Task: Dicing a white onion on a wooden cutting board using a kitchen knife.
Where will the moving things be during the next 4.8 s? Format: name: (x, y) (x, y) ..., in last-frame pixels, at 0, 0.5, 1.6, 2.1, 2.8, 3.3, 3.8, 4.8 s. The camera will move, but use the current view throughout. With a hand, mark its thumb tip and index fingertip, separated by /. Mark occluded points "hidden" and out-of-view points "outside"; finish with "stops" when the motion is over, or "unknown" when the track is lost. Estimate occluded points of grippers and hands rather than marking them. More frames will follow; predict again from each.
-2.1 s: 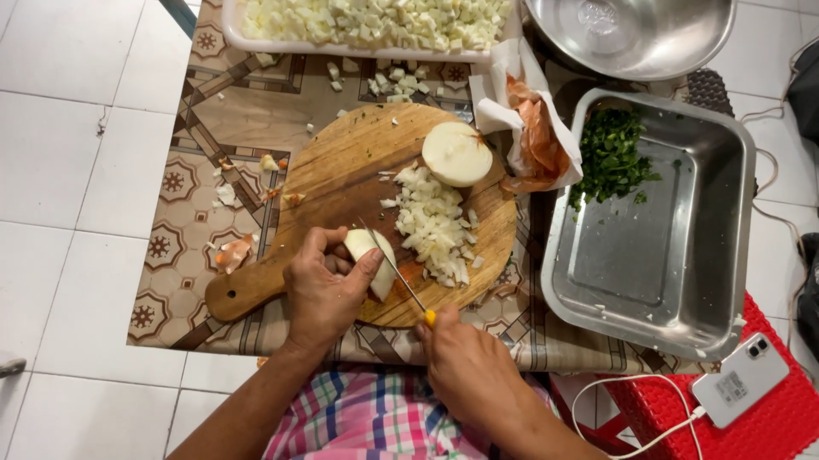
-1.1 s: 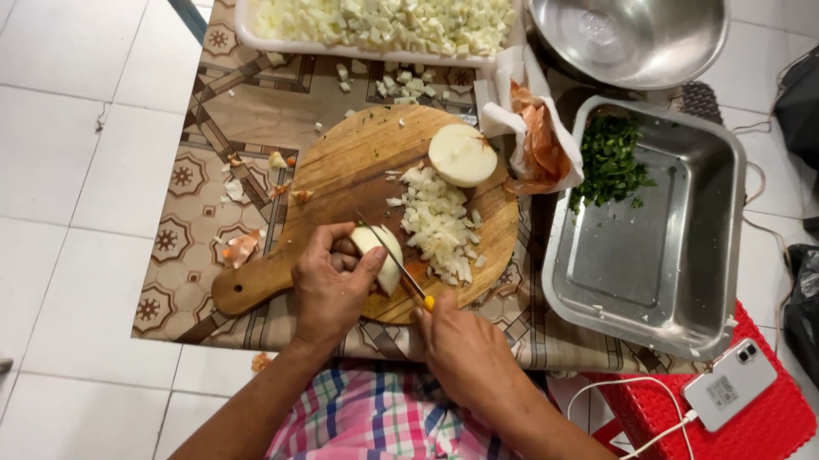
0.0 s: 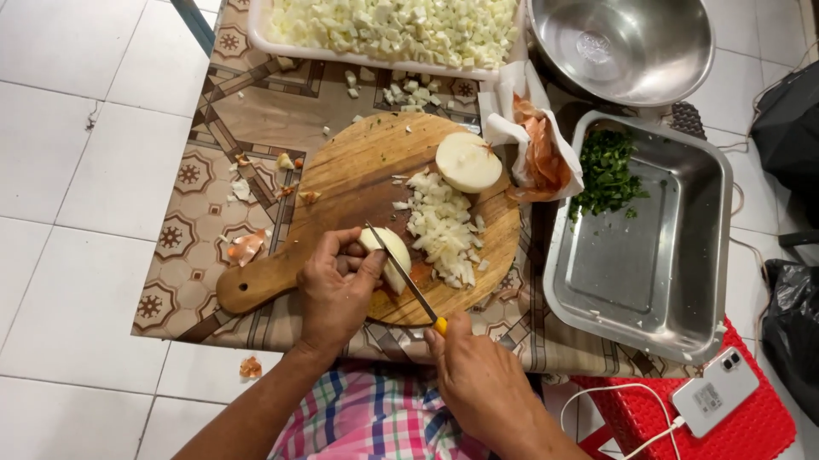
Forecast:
yellow-handled kitchen knife: (412, 286) (412, 270) (405, 286) (402, 297) (445, 262) (459, 273) (457, 280) (498, 273)
white onion wedge: (386, 256) (389, 249) (389, 250) (384, 247) (401, 239) (401, 252) (400, 262) (400, 262)
left hand: (380, 253)/(364, 234) (383, 253)/(367, 232) (381, 253)/(366, 239) (385, 252)/(370, 239) (416, 250)/(408, 216) (401, 243)/(395, 230) (408, 195)/(406, 201) (391, 170)/(398, 169)
right hand: (422, 336)/(443, 345) (422, 316)/(433, 327) (413, 333)/(434, 342) (397, 324)/(417, 344) (456, 306)/(468, 336) (469, 317)/(485, 323) (471, 319)/(484, 330) (511, 321)/(531, 336)

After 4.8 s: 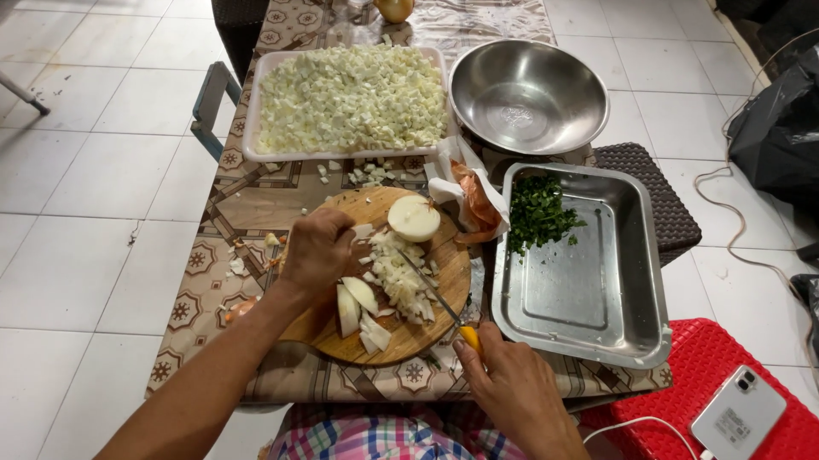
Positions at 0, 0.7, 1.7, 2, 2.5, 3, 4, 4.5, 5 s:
yellow-handled kitchen knife: (444, 304) (447, 387) (421, 343) (424, 332) (409, 333) (405, 334) (425, 312) (434, 303) (431, 309)
left hand: (352, 233)/(357, 232) (358, 300)/(361, 279) (339, 316)/(341, 278) (345, 315)/(348, 280) (351, 313)/(353, 280) (367, 324)/(355, 286) (360, 251)/(359, 243) (368, 283)/(375, 295) (341, 259)/(348, 265)
right hand: (458, 344)/(481, 358) (445, 405)/(468, 425) (432, 369)/(458, 389) (438, 368)/(463, 392) (421, 365)/(446, 383) (415, 365)/(434, 376) (438, 354)/(455, 372) (449, 345)/(466, 363) (444, 353)/(462, 367)

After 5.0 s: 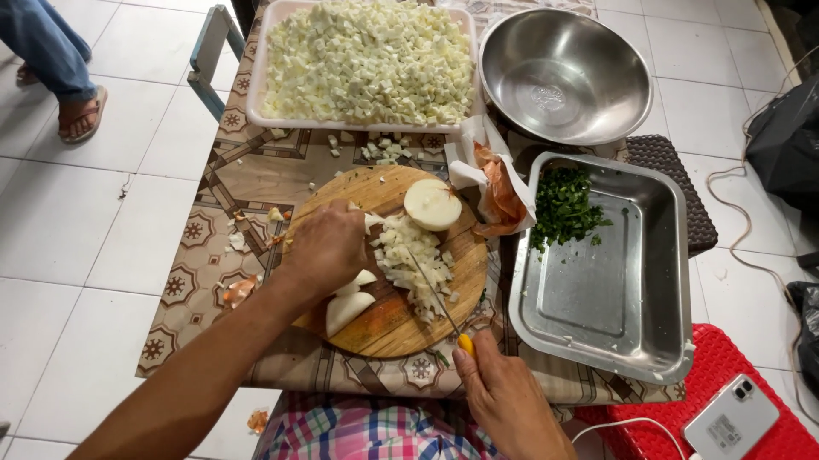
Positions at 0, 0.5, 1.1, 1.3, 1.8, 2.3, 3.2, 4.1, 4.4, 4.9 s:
yellow-handled kitchen knife: (443, 307) (429, 322) (416, 325) (415, 327) (411, 326) (412, 329) (410, 318) (407, 322) (404, 323) (400, 324)
white onion wedge: (349, 302) (349, 298) (353, 296) (354, 299) (349, 302) (364, 304) (373, 290) stops
left hand: (348, 244)/(355, 252) (339, 291)/(357, 262) (354, 284)/(358, 275) (349, 285)/(354, 277) (327, 308)/(355, 275) (348, 311)/(361, 279) (364, 308)/(359, 277) (370, 301)/(365, 270) stops
right hand: (454, 355)/(473, 371) (442, 369)/(460, 388) (430, 370)/(452, 385) (430, 370)/(451, 385) (426, 371)/(445, 381) (425, 373)/(444, 382) (420, 363)/(438, 376) (417, 369)/(432, 385) (412, 371)/(424, 387) (408, 368)/(419, 384)

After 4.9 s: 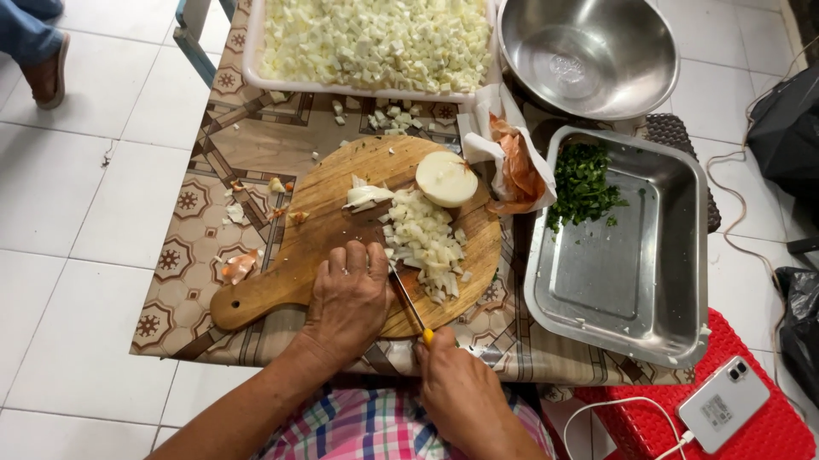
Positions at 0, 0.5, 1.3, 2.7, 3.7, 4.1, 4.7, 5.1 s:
yellow-handled kitchen knife: (411, 303) (416, 301) (403, 297) (438, 270) (464, 263) (464, 265) (452, 299) (459, 297)
white onion wedge: (383, 266) (372, 266) (377, 268) (385, 263) (365, 290) (365, 290) (370, 264) (373, 272)
left hand: (378, 279)/(371, 248) (377, 281)/(372, 253) (374, 283)/(367, 253) (408, 277)/(406, 245) (410, 228)/(400, 228) (389, 211)/(392, 224) (407, 288)/(405, 276) (395, 263)/(396, 265)
right hand: (419, 348)/(430, 363) (438, 349)/(433, 353) (410, 344)/(424, 360) (449, 326)/(455, 335) (471, 315)/(487, 335) (473, 317)/(484, 338) (467, 346)/(479, 364) (475, 347)/(487, 367)

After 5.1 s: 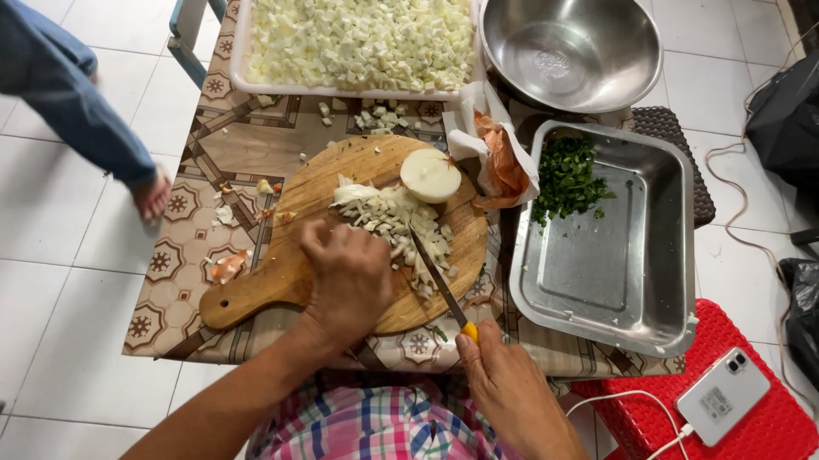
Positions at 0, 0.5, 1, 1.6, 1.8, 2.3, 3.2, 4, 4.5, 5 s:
yellow-handled kitchen knife: (444, 290) (427, 296) (416, 293) (417, 291) (410, 295) (400, 288) (415, 297) (417, 304) (410, 289) (401, 282)
white onion wedge: (359, 268) (362, 278) (375, 264) (377, 263) (376, 264) (375, 267) (384, 267) (388, 269) (386, 265) (382, 266)
left hand: (381, 258)/(382, 261) (385, 297)/(354, 238) (367, 284)/(364, 239) (370, 279)/(362, 246) (370, 274)/(363, 244) (367, 275)/(364, 242) (383, 267)/(376, 251) (381, 271)/(374, 242) (396, 281)/(370, 236) (367, 272)/(370, 246)
right hand: (459, 339)/(472, 359) (442, 348)/(460, 360) (428, 343)/(448, 351) (427, 342)/(445, 351) (421, 347)/(437, 357) (406, 324)/(416, 335) (421, 344)/(439, 353) (433, 335)/(439, 352) (420, 339)/(440, 352) (410, 326)/(421, 342)

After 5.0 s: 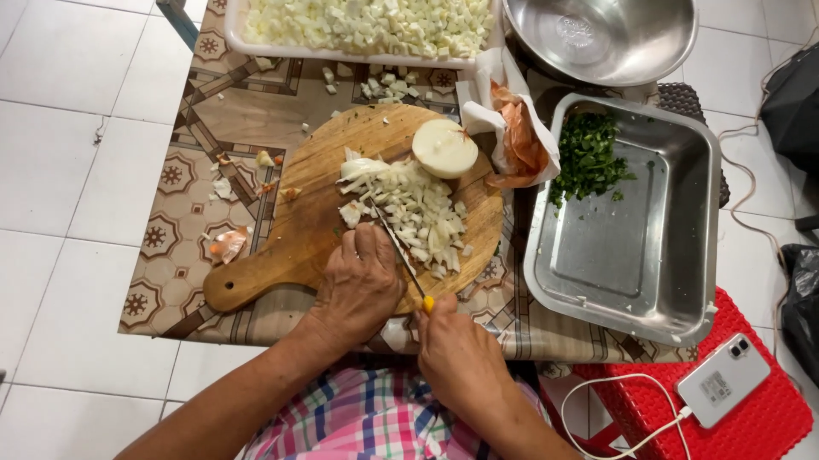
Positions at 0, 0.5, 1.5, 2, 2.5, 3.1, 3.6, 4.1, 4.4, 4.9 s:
yellow-handled kitchen knife: (408, 266) (415, 284) (414, 271) (414, 284) (416, 265) (412, 273) (408, 269) (415, 268) (418, 271) (406, 272)
left hand: (373, 254)/(376, 227) (383, 260)/(375, 224) (381, 250)/(377, 225) (383, 257)/(377, 228) (400, 271)/(368, 215) (383, 259)/(371, 234) (382, 259)/(370, 224) (396, 262)/(372, 227) (404, 270)/(371, 218) (378, 265)/(367, 231)
right hand: (418, 312)/(429, 328) (428, 316)/(438, 334) (421, 314)/(436, 329) (433, 312)/(435, 321) (425, 319)/(442, 327) (422, 320)/(442, 334) (425, 309)/(432, 317) (426, 304)/(440, 316) (425, 319)/(442, 330) (414, 312)/(431, 313)

